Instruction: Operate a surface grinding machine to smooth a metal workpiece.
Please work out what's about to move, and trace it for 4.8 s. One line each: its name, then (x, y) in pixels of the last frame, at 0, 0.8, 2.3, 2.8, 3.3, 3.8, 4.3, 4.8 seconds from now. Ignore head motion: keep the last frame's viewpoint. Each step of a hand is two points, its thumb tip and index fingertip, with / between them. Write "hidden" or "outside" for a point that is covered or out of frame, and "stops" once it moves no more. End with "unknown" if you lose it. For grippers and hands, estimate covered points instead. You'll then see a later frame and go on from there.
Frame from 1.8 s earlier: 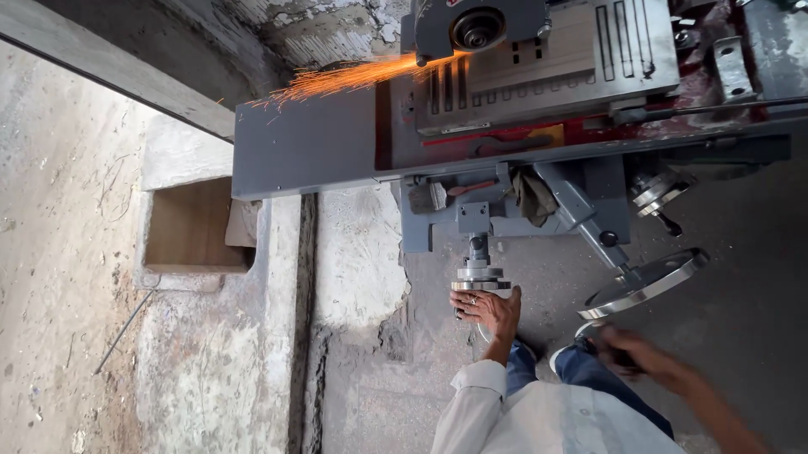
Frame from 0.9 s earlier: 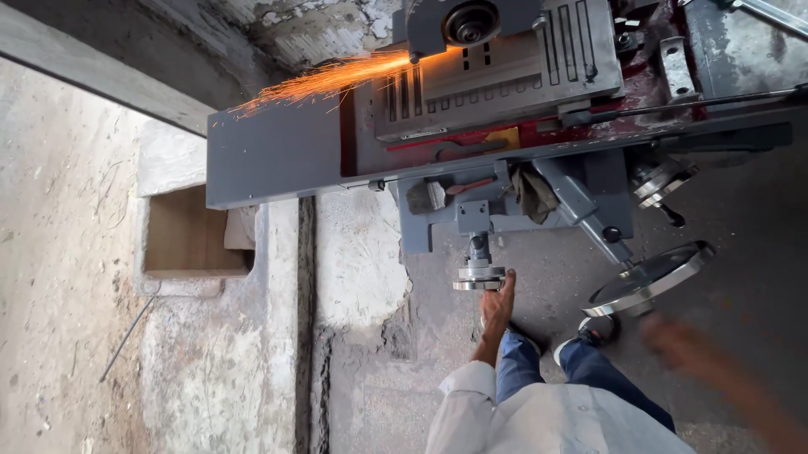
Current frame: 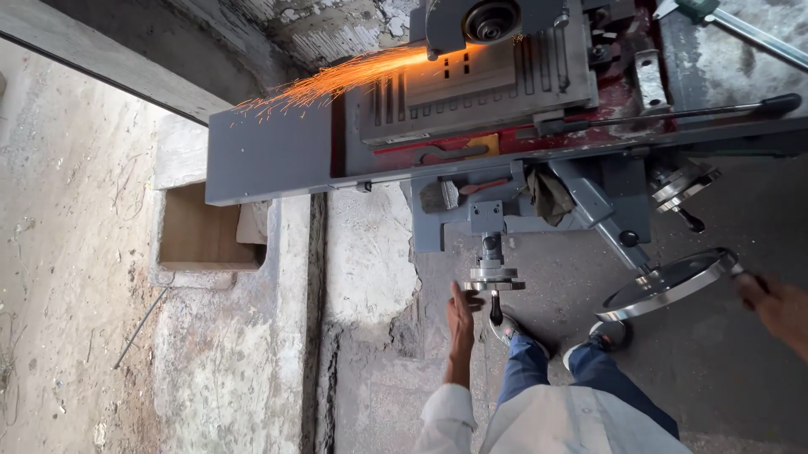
left hand: (453, 283)/(479, 291) (499, 304)/(459, 283) (511, 302)/(462, 284) (539, 291)/(485, 284) (529, 272)/(482, 288) (477, 272)/(520, 285) (469, 279)/(513, 290) (481, 279)/(518, 288)
right hand: (719, 291)/(723, 305) (652, 320)/(652, 349) (646, 323)/(647, 338) (680, 285)/(685, 285) (650, 298)/(661, 299) (728, 283)/(718, 308) (721, 282)/(720, 296) (719, 278)/(723, 298)

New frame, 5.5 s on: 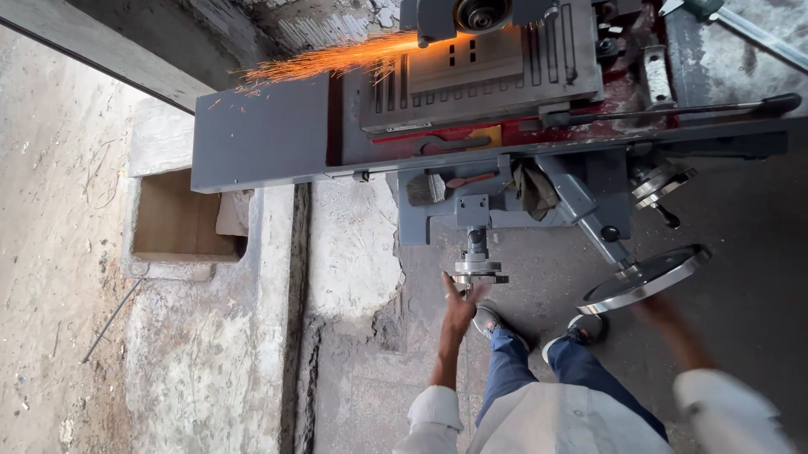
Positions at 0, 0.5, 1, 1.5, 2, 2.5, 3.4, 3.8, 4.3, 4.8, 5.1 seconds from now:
large chrome-rimmed handwheel: (644, 279) (652, 274) (649, 274) (651, 281) (651, 285) (646, 287) (646, 287) (653, 283) (657, 287) (662, 285) (655, 281)
left hand: (473, 283)/(444, 275) (477, 292)/(447, 271) (465, 287)/(470, 284) (485, 304)/(448, 291) (519, 295)/(459, 290) (511, 275)/(499, 284) (504, 279)/(494, 286) (475, 274)/(509, 287) (473, 278)/(511, 288) (448, 281)/(496, 288) (429, 286)/(449, 287)
right hand: (632, 294)/(644, 301) (629, 301)/(633, 306) (692, 291)/(688, 308) (709, 294)/(707, 312) (700, 306)/(694, 320) (700, 295)/(706, 305) (675, 314)/(668, 340) (630, 325)/(627, 353) (636, 332)/(635, 344) (640, 334)/(634, 346) (667, 318)/(671, 333)

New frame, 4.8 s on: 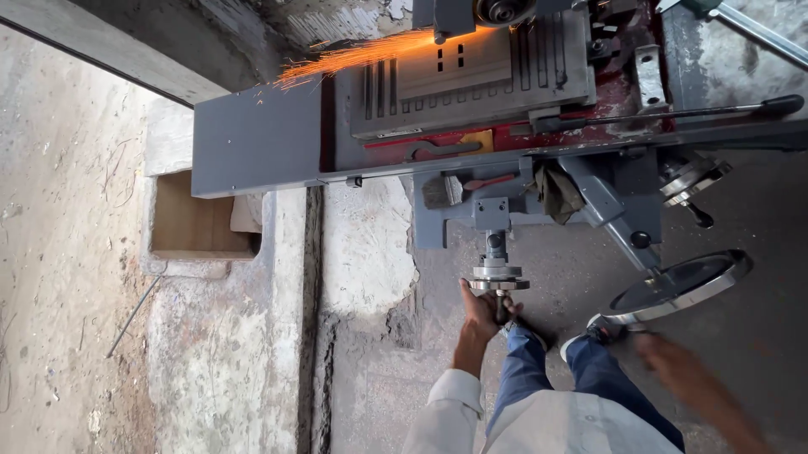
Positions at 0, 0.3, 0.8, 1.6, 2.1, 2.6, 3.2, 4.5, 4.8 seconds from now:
large chrome-rimmed handwheel: (678, 286) (671, 282) (692, 296) (680, 281) (673, 281) (669, 278) (666, 284) (676, 287) (683, 283)
left hand: (456, 282)/(505, 289) (437, 287)/(458, 287) (506, 301)/(465, 285) (488, 298)/(495, 294) (488, 296)/(463, 283) (503, 298)/(457, 279) (525, 294)/(474, 285) (484, 278)/(515, 286) (489, 277)/(524, 292)
right hand: (655, 336)/(648, 348) (683, 321)/(687, 336) (717, 330)/(710, 336) (710, 312)/(698, 326) (714, 308)/(715, 325) (707, 303)/(705, 320) (701, 290)/(711, 287) (634, 330)/(636, 312) (703, 319)/(698, 331)

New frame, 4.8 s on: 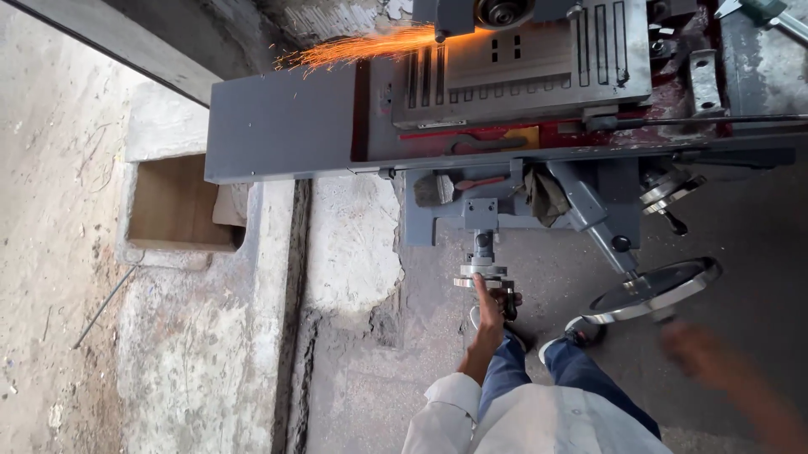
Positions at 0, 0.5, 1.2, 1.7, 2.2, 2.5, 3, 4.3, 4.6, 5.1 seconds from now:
large chrome-rimmed handwheel: (654, 290) (654, 298) (646, 292) (641, 295) (636, 286) (635, 294) (634, 296) (652, 300) (642, 296) (653, 295)
left hand: (472, 279)/(506, 294) (462, 282)/(500, 295) (487, 299)/(444, 281) (474, 298)/(439, 279) (457, 295)/(450, 285) (468, 313)/(433, 291) (476, 312)/(434, 287) (518, 284)/(472, 293) (504, 282)/(476, 289) (482, 307)/(492, 294)
right hand: (671, 326)/(666, 336) (667, 331)/(663, 348) (606, 323)/(608, 324) (595, 326)/(603, 346) (682, 306)/(674, 324) (641, 308)/(639, 304) (666, 300)/(668, 302) (655, 311)/(653, 310) (683, 320)/(674, 333) (613, 331)/(612, 330)

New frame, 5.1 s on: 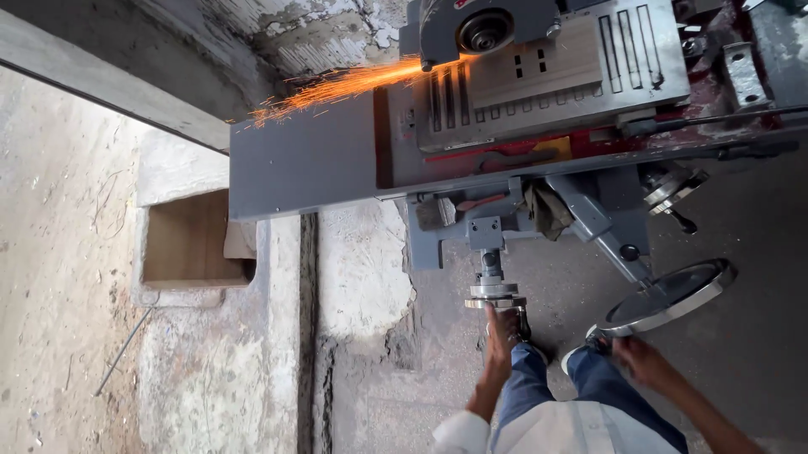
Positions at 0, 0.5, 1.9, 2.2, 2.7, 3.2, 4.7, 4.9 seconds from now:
small chrome handwheel: (495, 300) (497, 303) (497, 299) (486, 299) (495, 299) (486, 306) (478, 308) (477, 298)
large chrome-rimmed handwheel: (667, 296) (669, 300) (671, 295) (655, 296) (670, 298) (652, 301) (641, 307) (641, 293)
left hand: (493, 322)/(502, 308) (486, 297)/(526, 308) (443, 304)/(439, 299) (485, 313)/(453, 288) (476, 307)/(463, 298) (492, 325)/(447, 306) (514, 293)/(472, 307) (511, 293)/(479, 303)
right hand: (630, 337)/(629, 336) (629, 332)/(633, 343) (708, 292)/(711, 295) (654, 335)/(651, 360) (632, 346)/(627, 351) (614, 341)/(613, 347) (651, 315)/(652, 305) (614, 340)/(620, 362)

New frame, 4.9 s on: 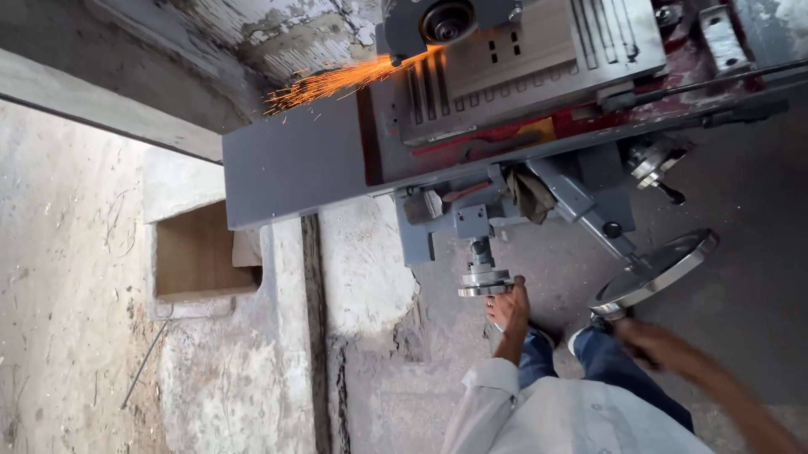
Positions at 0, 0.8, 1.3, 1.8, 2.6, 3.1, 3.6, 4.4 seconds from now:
large chrome-rimmed handwheel: (654, 271) (666, 279) (663, 271) (664, 270) (671, 279) (667, 281) (673, 281) (656, 269)
left hand: (521, 281)/(490, 294) (478, 286)/(525, 293) (485, 287)/(527, 294) (438, 298)/(463, 299) (486, 304)/(467, 289) (494, 301)/(489, 301) (531, 305)/(481, 294) (484, 277)/(514, 290)
right hand: (629, 321)/(637, 342) (718, 284)/(722, 296) (717, 274)/(724, 292) (713, 284)/(715, 297) (639, 319)/(645, 342) (681, 318)/(678, 341) (663, 326)/(666, 342) (667, 305)/(677, 326)

